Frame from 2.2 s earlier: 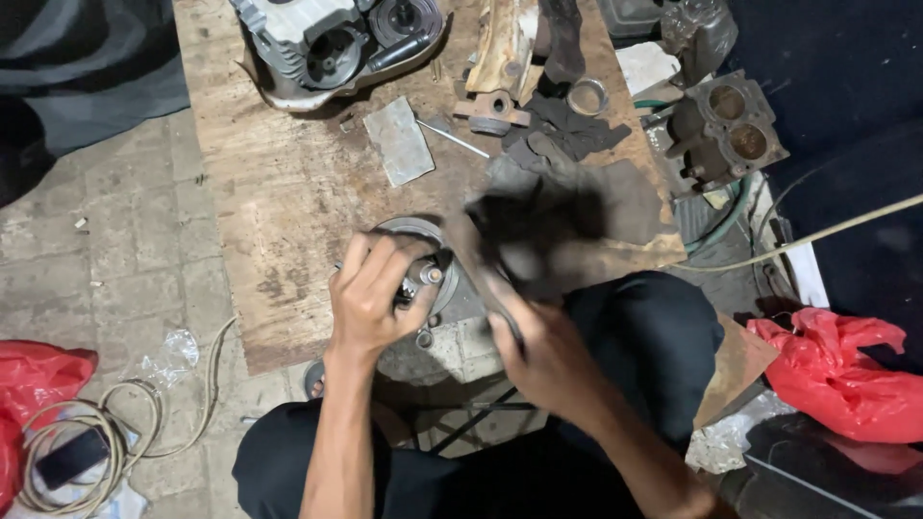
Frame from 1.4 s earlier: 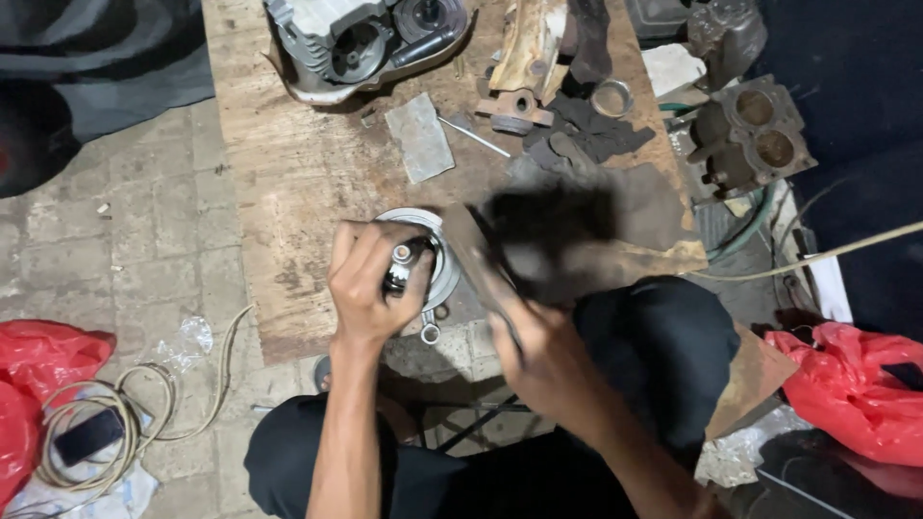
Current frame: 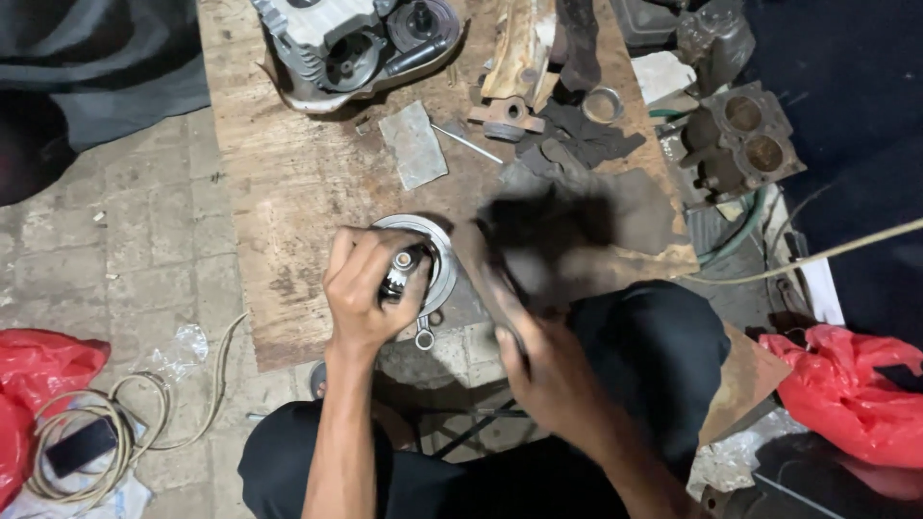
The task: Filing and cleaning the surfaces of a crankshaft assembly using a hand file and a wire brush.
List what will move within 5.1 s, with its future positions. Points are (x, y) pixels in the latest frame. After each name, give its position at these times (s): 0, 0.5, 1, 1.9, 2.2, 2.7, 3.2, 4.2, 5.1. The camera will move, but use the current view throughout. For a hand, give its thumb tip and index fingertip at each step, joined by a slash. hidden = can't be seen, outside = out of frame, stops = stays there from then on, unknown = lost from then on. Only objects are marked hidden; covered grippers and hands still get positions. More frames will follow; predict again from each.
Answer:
wooden-handled wire brush: (489, 283) (487, 283) (510, 285) (517, 257) (536, 201) (513, 257) (486, 288) (481, 265) (475, 270)
left hand: (427, 261)/(421, 241) (406, 256)/(404, 238) (435, 236)/(424, 232) (452, 272)/(434, 251) (455, 262)/(438, 244) (419, 240)/(412, 234) (417, 246)/(405, 258) (437, 246)/(422, 265) (427, 245)/(413, 261)
right hand: (502, 341)/(494, 287) (505, 336)/(493, 275) (519, 345)/(522, 267) (542, 266)/(534, 231) (531, 211)/(523, 212) (530, 317)/(530, 231) (499, 370)/(498, 303) (491, 336)/(491, 288) (493, 334)/(485, 280)

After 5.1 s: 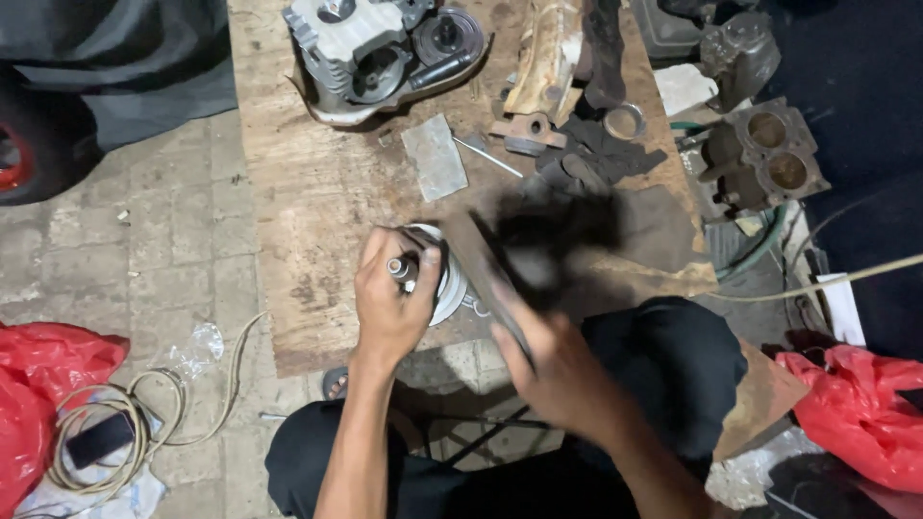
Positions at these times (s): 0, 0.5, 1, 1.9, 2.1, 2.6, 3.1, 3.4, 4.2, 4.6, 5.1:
metal crankshaft assembly with connecting rod: (421, 274) (420, 275) (426, 274) (436, 280) (423, 271) (429, 267) (435, 271) (445, 272) (434, 275) (426, 273) (419, 275)
wooden-handled wire brush: (483, 275) (479, 266) (479, 253) (487, 261) (484, 257) (514, 278) (501, 278) (472, 224) (479, 249) (506, 280) (487, 290)
left hand: (436, 251)/(421, 266) (432, 250)/(418, 271) (447, 271)/(433, 271) (462, 277)/(445, 271) (434, 262)/(428, 260) (443, 258)/(435, 257) (462, 262)/(445, 258) (493, 269)/(454, 265) (448, 277)/(441, 266) (430, 269)/(432, 260) (431, 264)/(428, 258)
right hand: (500, 340)/(493, 286) (499, 331)/(487, 279) (481, 311)/(485, 276) (494, 323)/(499, 281) (488, 313)/(490, 281) (517, 324)/(520, 281) (498, 322)/(494, 282) (477, 290)/(489, 270) (481, 309)/(488, 284) (503, 329)/(512, 292) (503, 360)/(503, 300)

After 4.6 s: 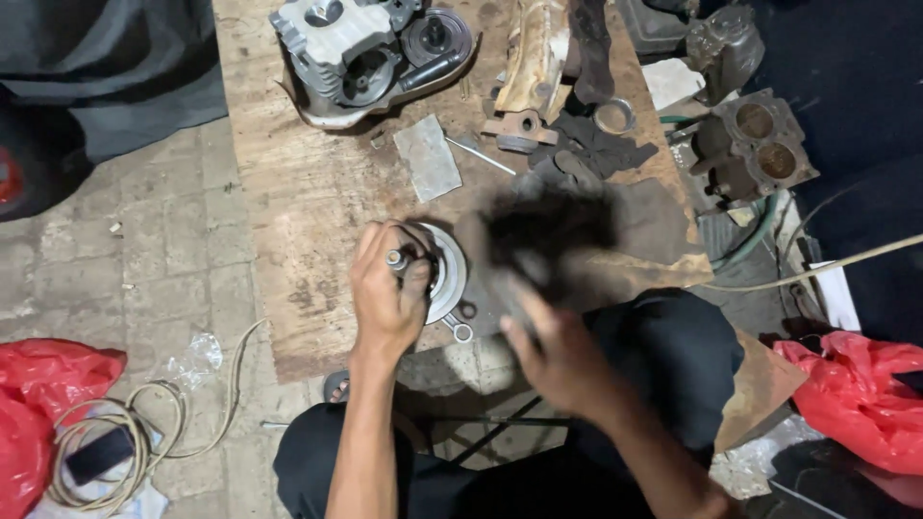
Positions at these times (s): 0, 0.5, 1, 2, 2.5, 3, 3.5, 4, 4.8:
wooden-handled wire brush: (499, 277) (481, 287) (493, 292) (473, 253) (457, 223) (463, 227) (470, 247) (487, 269) (486, 257)
left hand: (425, 265)/(426, 259) (425, 261)/(422, 256) (419, 259)/(424, 261) (456, 276)/(439, 270) (459, 276)/(442, 269) (447, 267)/(433, 264) (469, 268)/(439, 265) (435, 272)/(428, 270) (446, 267)/(434, 263)
right hand: (498, 324)/(506, 289) (500, 355)/(497, 297) (512, 357)/(508, 301) (488, 302)/(488, 301) (470, 282)/(473, 246) (476, 294)/(487, 269) (479, 309)/(485, 280) (495, 329)/(492, 290) (506, 315)/(501, 294)

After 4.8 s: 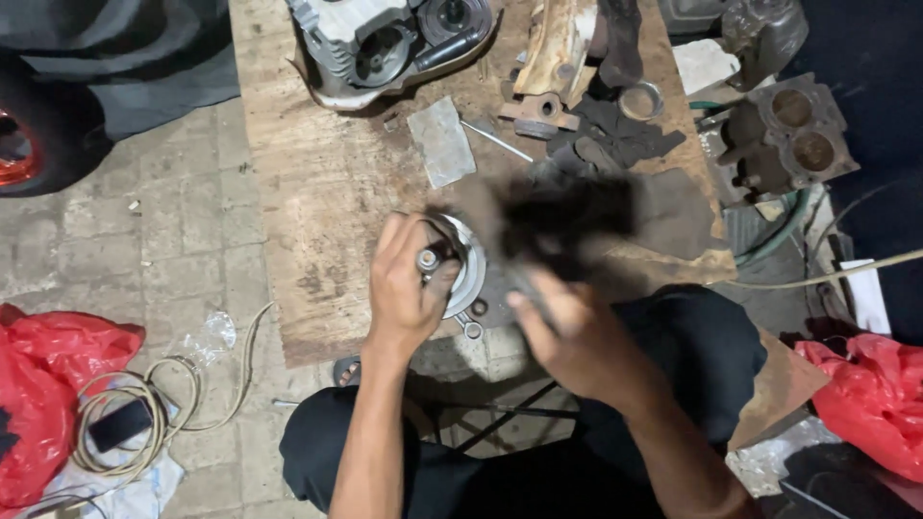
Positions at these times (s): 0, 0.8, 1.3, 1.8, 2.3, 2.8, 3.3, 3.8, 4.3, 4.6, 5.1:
wooden-handled wire brush: (503, 252) (502, 283) (506, 267) (493, 236) (483, 211) (493, 233) (502, 247) (514, 277) (500, 258) (504, 251) (506, 262)
left hand: (459, 266)/(448, 258) (461, 247)/(448, 235) (476, 260)/(456, 236) (463, 267)/(453, 253) (453, 265)/(446, 254) (458, 260)/(453, 242) (460, 254)/(455, 242) (469, 257)/(458, 249) (469, 266)/(454, 254) (454, 270)/(446, 258) (446, 269)/(443, 262)
right hand: (521, 314)/(517, 291) (517, 355)/(515, 290) (515, 331)/(513, 277) (502, 300)/(513, 274) (489, 272)/(506, 265) (515, 298)/(517, 269) (514, 312)/(513, 266) (530, 338)/(527, 296) (518, 320)/(518, 275) (515, 318)/(515, 292) (524, 332)/(523, 280)

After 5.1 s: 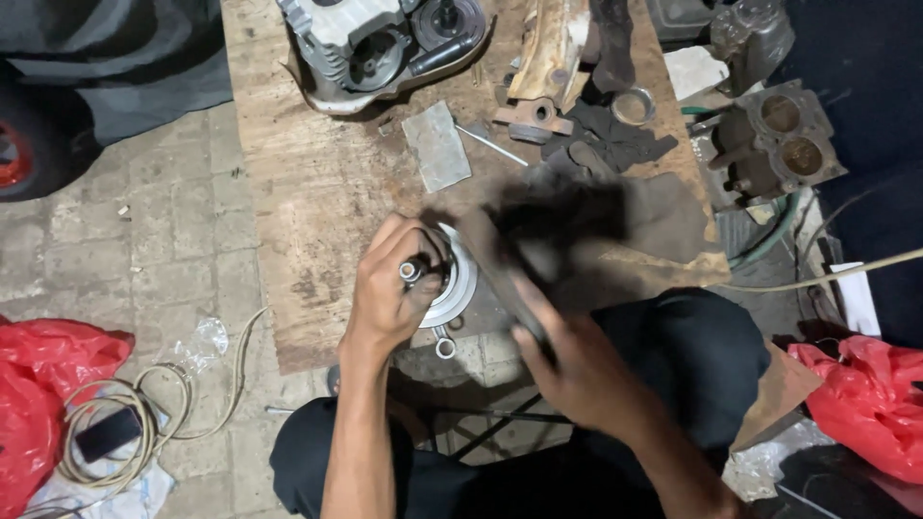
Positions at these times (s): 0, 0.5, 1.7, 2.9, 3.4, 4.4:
metal crankshaft assembly with connecting rod: (430, 274) (432, 278) (446, 264) (446, 263) (454, 263) (444, 267)
wooden-handled wire brush: (500, 271) (517, 285) (491, 213) (505, 270) (495, 235) (563, 286)
left hand: (439, 281)/(438, 272) (452, 294)/(442, 275) (480, 255)/(455, 246) (479, 260)/(453, 251) (482, 265)/(456, 257) (460, 252)/(446, 251)
right hand: (519, 342)/(518, 289) (519, 347)/(518, 307) (501, 282)/(502, 274) (511, 334)/(513, 299) (509, 299)/(517, 268) (546, 306)/(563, 257)

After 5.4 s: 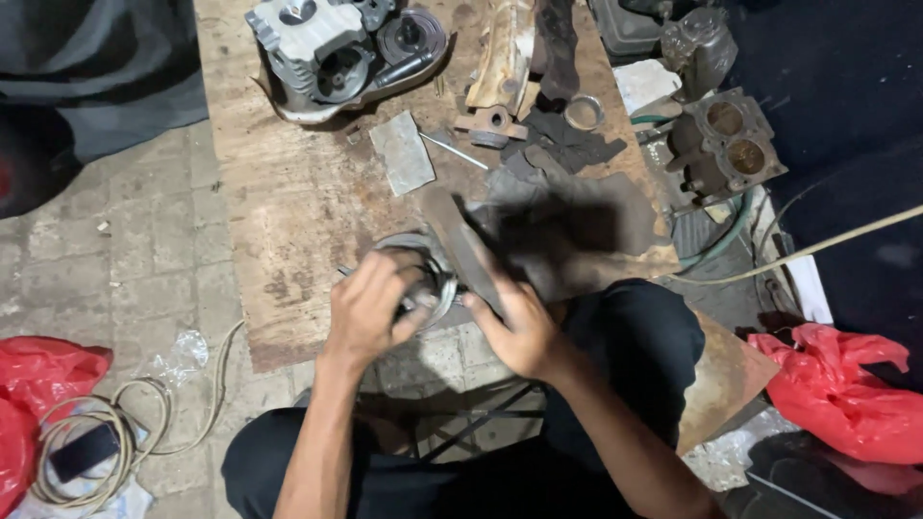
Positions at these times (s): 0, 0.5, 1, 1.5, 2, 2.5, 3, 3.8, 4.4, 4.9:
metal crankshaft assembly with connecting rod: (414, 280) (387, 285) (389, 287) (388, 286) (381, 283) (381, 280) (389, 281) (393, 290) (389, 284) (380, 278)
wooden-handled wire brush: (461, 249) (420, 238) (413, 241) (409, 237) (431, 247) (449, 267) (468, 277) (419, 247) (431, 252) (454, 271)
left hand: (430, 304)/(420, 273) (391, 294)/(388, 282) (407, 291)/(392, 285) (413, 292)/(398, 278) (398, 288)/(389, 285) (400, 280)/(390, 275) (413, 285)/(396, 268) (424, 297)/(410, 280) (408, 291)/(392, 278) (398, 277)/(388, 272)
right hand: (447, 302)/(462, 247) (450, 274)/(429, 244) (438, 279)/(430, 250) (430, 274)/(441, 288) (450, 298)/(446, 278) (468, 302)/(460, 296) (483, 324)/(484, 284) (452, 287)/(447, 269) (450, 301)/(451, 277) (439, 269)/(451, 265)

